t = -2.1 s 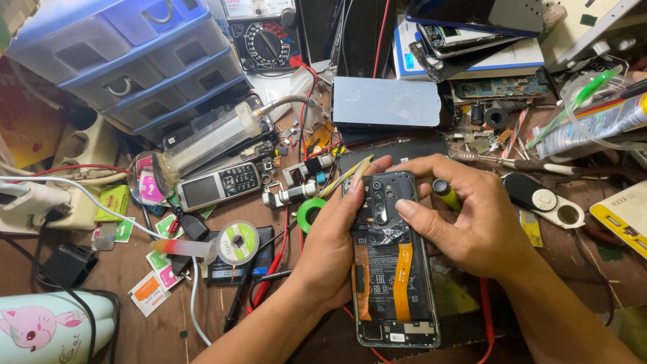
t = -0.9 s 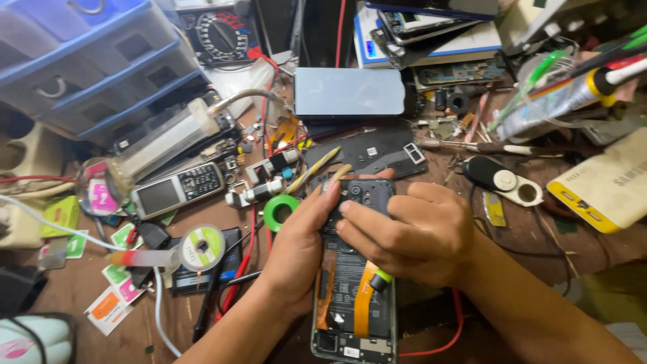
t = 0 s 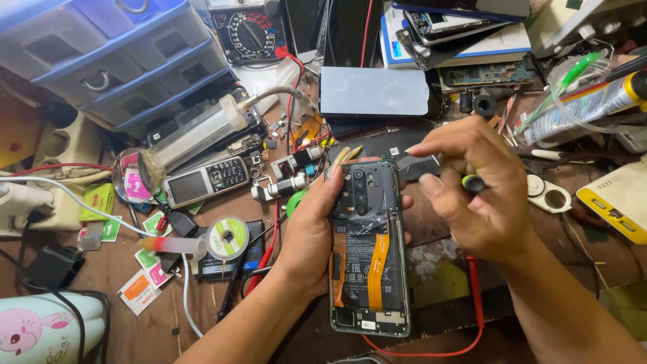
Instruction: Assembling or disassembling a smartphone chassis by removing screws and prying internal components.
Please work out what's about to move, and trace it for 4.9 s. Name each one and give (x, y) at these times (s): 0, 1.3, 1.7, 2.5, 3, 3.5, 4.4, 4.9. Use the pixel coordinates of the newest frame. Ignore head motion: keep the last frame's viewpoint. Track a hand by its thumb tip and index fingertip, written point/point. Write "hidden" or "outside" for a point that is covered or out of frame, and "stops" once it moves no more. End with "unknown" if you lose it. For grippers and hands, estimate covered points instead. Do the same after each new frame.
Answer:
opened smartphone with orange flex cables: (368, 249) (380, 258) (384, 258) (354, 237) (351, 233) (386, 249) (395, 264) (386, 265)
lime green screwdriver: (469, 184) (437, 191) (433, 192) (505, 135) (515, 123) (505, 127) (505, 127) (503, 122)
left hand: (341, 166)/(381, 164) (352, 177)/(376, 163) (355, 182)/(377, 164) (315, 163)/(356, 150) (311, 165)/(345, 148) (347, 170)/(388, 163) (393, 204)/(401, 177) (383, 213)/(406, 183)
right hand: (429, 177)/(418, 160) (393, 188)/(409, 203) (392, 188)/(410, 204) (483, 127)/(456, 147) (533, 98)/(495, 113) (478, 116)/(479, 119) (484, 113)/(487, 111) (468, 117)/(517, 95)

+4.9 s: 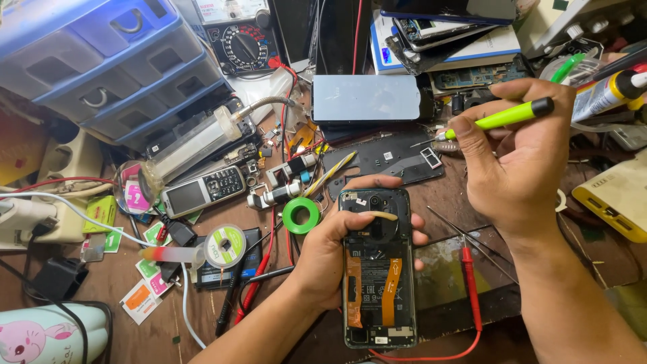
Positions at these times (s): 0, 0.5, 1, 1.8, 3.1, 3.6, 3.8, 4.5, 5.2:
lime green screwdriver: (487, 122) (469, 125) (461, 129) (443, 143) (468, 135) stops
left hand: (373, 215)/(396, 185) (351, 202)/(379, 181) (338, 188)/(378, 179) (319, 178)/(380, 180) (319, 177)/(392, 175) (319, 177)/(391, 174) (318, 176)/(392, 175) (318, 177)/(392, 176) (319, 177)/(388, 171)
right hand: (453, 118)/(500, 96) (440, 122)/(489, 95) (431, 129)/(479, 102) (415, 150)/(454, 115) (442, 132)/(491, 93) (447, 129)/(495, 92) (443, 131)/(491, 95) stops

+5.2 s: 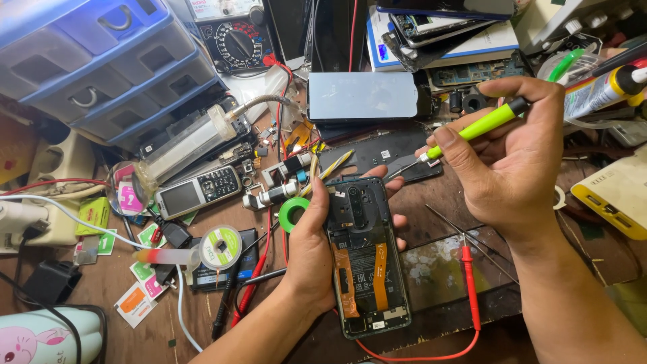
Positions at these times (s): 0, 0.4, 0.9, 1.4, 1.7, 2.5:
lime green screwdriver: (466, 133) (492, 143) (457, 185) (457, 183) (474, 163) (431, 190)
left hand: (315, 176)/(386, 170) (308, 173)/(378, 162) (346, 187)/(377, 165) (346, 187)/(378, 165) (347, 186)/(381, 167) (333, 182)/(384, 168)
right hand: (440, 132)/(487, 92) (460, 137)/(547, 98) (420, 188)/(512, 153) (422, 179)/(510, 147) (443, 161)/(523, 116) (403, 193)/(484, 164)

